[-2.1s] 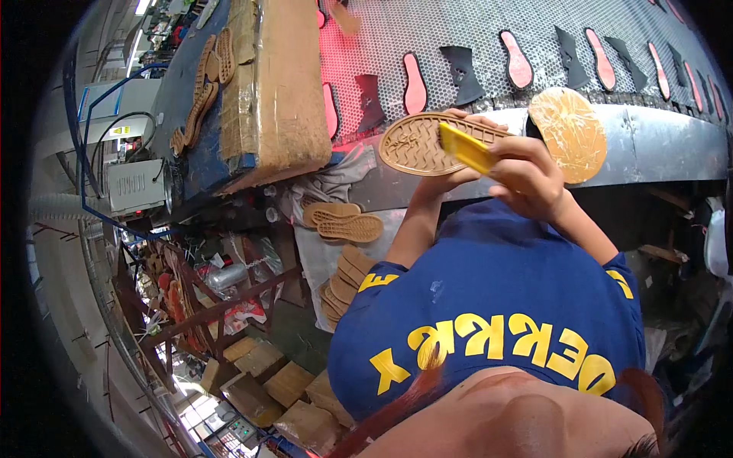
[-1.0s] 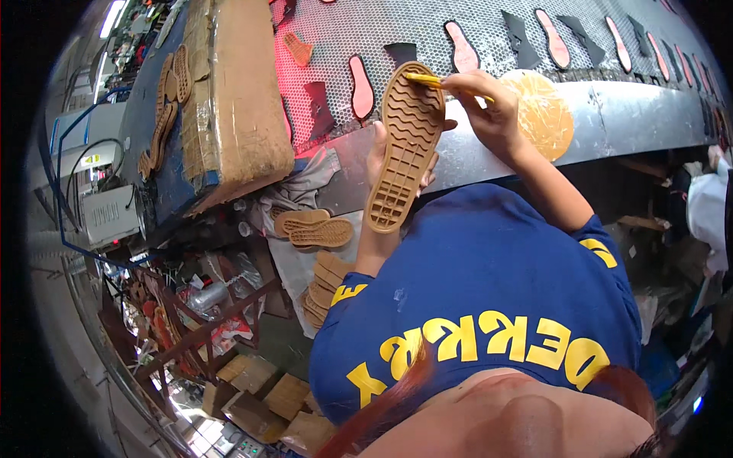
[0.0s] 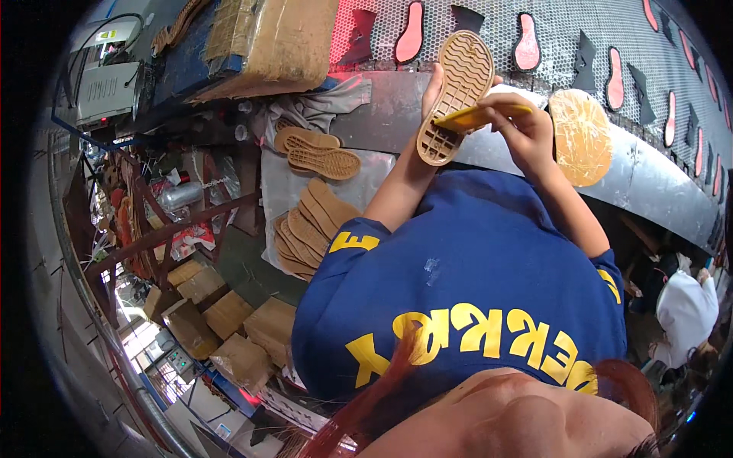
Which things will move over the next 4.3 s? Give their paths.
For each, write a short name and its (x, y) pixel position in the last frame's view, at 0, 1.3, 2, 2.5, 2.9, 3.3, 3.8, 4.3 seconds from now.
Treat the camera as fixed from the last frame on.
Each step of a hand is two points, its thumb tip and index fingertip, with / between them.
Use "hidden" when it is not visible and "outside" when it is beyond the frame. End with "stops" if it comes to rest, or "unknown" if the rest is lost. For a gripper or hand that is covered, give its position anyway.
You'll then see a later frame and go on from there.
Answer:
yellow glue brush: (479, 116) (559, 117) (572, 128) (580, 135) (578, 131) (578, 130) (591, 139) (589, 161)
tan rubber shoe sole: (455, 97) outside stops
tan rubber shoe sole: (322, 159) (306, 170) (330, 158) (363, 170) (392, 173) (387, 177) (483, 146) (471, 118)
left hand: (430, 60)/(487, 64) (345, 143)/(315, 137) (376, 164)/(328, 155) (363, 150)/(354, 138) (395, 147)/(390, 132) (395, 131)/(388, 119) (465, 132)/(469, 124) (476, 128)/(471, 126)
right hand: (485, 115)/(481, 103) (574, 114)/(569, 108) (583, 126)/(579, 119) (592, 134)/(589, 128) (592, 129)/(589, 123) (592, 132)/(590, 126) (604, 140)/(602, 132) (593, 164)/(594, 154)

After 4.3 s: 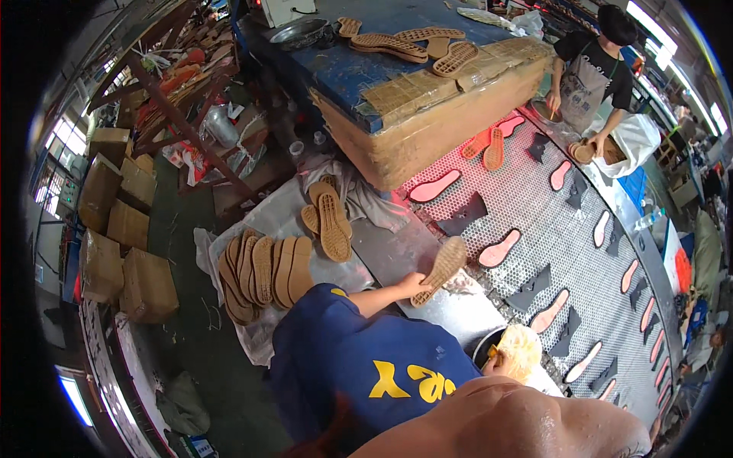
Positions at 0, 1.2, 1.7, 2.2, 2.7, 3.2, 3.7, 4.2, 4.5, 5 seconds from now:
yellow glue brush: (494, 353) hidden hidden hidden hidden hidden (501, 370) stops
tan rubber shoe sole: (439, 271) (439, 273) (441, 274) (444, 278) (446, 280) (444, 285) (441, 291) (443, 293) stops
left hand: (431, 287)/(429, 284) (432, 288)/(438, 284) (434, 289)/(440, 286) (436, 293)/(441, 289) (438, 296)/(443, 293) (436, 304)/(441, 298) (438, 314)/(444, 303) (439, 316)/(445, 303) stops
right hand: (495, 356)/(500, 350) (492, 359)/(496, 354) (491, 362)/(496, 356) (493, 364)/(497, 358) (494, 366)/(499, 360) (496, 370)/(496, 365) (497, 373)/(497, 368) (499, 376)/(499, 371) stops

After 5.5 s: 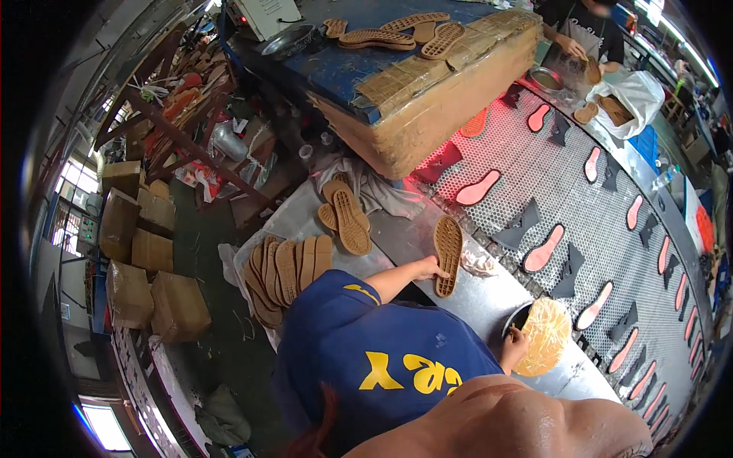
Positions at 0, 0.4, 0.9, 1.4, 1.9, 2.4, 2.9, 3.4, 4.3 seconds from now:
yellow glue brush: (512, 331) (516, 331) (516, 334) (516, 337) (517, 346) (520, 348) (522, 349) (525, 351) (585, 340)
tan rubber shoe sole: (447, 255) (449, 259) (470, 257) (437, 258) (441, 259) (445, 259) (442, 260) (482, 261) (532, 308)
left hand: (449, 276)/(454, 265) (450, 279)/(455, 268) (462, 280)/(473, 268) (433, 263)/(442, 264) (430, 256)/(431, 266) (435, 256)/(438, 270) (438, 262)/(439, 272) (475, 279)/(480, 269) (516, 287)/(530, 311)
right hand: (512, 336)/(512, 330) (514, 336)/(515, 330) (517, 334)/(519, 331) (514, 337)/(518, 331) (514, 344)/(516, 340) (520, 335)/(525, 331) (526, 347)/(529, 341) (524, 352)/(528, 349) (593, 349)/(594, 336)

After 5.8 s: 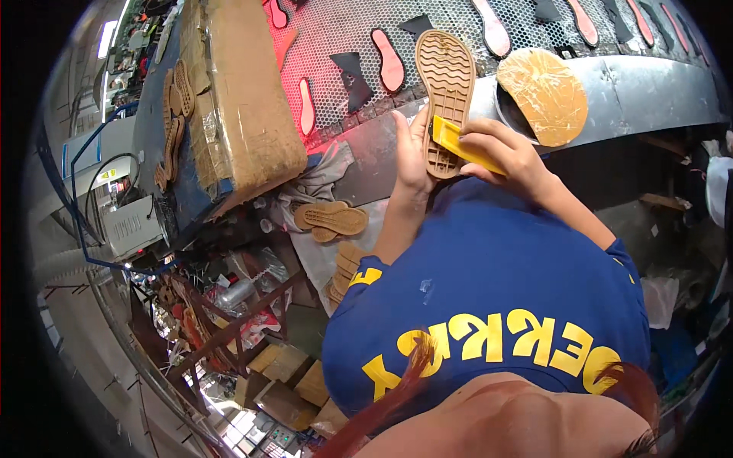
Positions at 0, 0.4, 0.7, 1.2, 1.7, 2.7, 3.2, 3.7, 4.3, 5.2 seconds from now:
yellow glue brush: (467, 147) (475, 160) (473, 166) (471, 178) (550, 101) (519, 118) (511, 113) (476, 140) (459, 147) (432, 159)
tan rubber shoe sole: (447, 103) (455, 104) (455, 107) (481, 136) (438, 94) (413, 149) (422, 154) (425, 159) (420, 155) (429, 143)
left hand: (388, 110)/(446, 96) (385, 107)/(448, 94) (382, 107)/(453, 98) (411, 100)/(490, 126) (414, 120)/(434, 90) (443, 157)/(388, 109) (459, 156)/(407, 105) (463, 136)/(445, 95) (422, 139)/(421, 98) (466, 160)/(445, 106)
right hand: (466, 169)/(469, 138) (480, 180)/(476, 153) (485, 183)/(474, 161) (502, 177)/(492, 176) (557, 102)/(555, 93) (520, 117)/(519, 113) (526, 136)/(519, 111) (479, 177)/(480, 139) unknown

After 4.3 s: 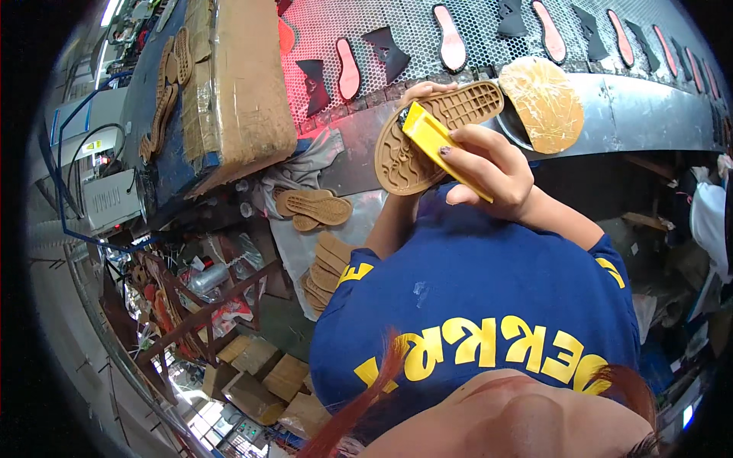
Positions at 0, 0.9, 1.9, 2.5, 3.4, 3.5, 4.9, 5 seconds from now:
yellow glue brush: (466, 136) (438, 144) (446, 71) (460, 97) (538, 103) (542, 102) (527, 122) (527, 120)
tan rubber shoe sole: (435, 132) (436, 131) (416, 124) (426, 128) (372, 62) (334, 13) (324, 11) (324, 11)
tan rubber shoe sole: (317, 207) (317, 207) (317, 207) (317, 207) (317, 207) (317, 207) (330, 186) (351, 168)
left hand: (427, 124)/(430, 85) (466, 153)/(448, 99) (369, 91)/(449, 86) (394, 89)/(460, 93) (341, 48)/(371, 35) (303, 32)/(324, 20) (301, 196)/(292, 201) (323, 175)/(312, 177)

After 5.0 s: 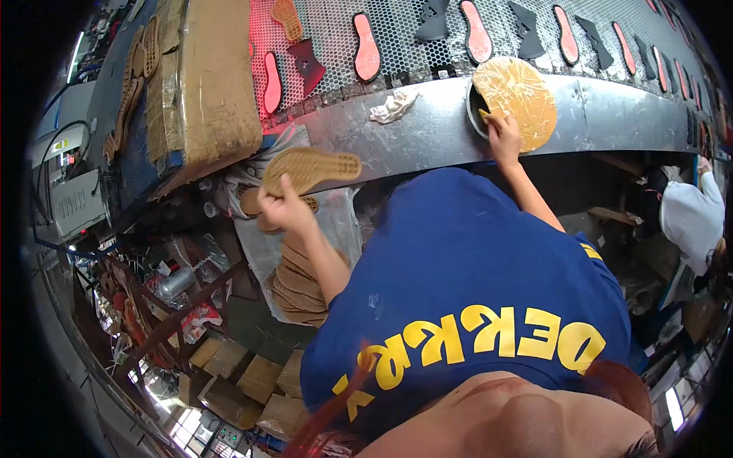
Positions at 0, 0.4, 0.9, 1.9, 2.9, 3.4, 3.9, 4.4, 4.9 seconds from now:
yellow glue brush: (489, 119) (495, 110) (492, 61) (454, 62) (427, 143) (427, 160) (427, 175) (477, 110) (495, 111)
tan rubber shoe sole: (309, 168) (354, 116) (388, 93) (417, 108) (395, 94) (402, 96) (421, 117) (418, 119) (340, 125)
left hand: (282, 176)/(272, 178) (361, 130)/(357, 132) (356, 92)/(400, 86) (366, 118)/(415, 94) (342, 86)/(402, 75) (344, 84)/(413, 81) (364, 94)/(430, 98) (358, 99)/(432, 104) (389, 118)/(353, 81)
right hand: (490, 122)/(490, 118) (504, 109)/(500, 103) (518, 68)/(505, 60) (467, 82)/(467, 63) (436, 168)/(438, 144) (447, 180)/(443, 160) (459, 182)/(444, 168) (520, 107)/(501, 101) (491, 118)/(488, 111)

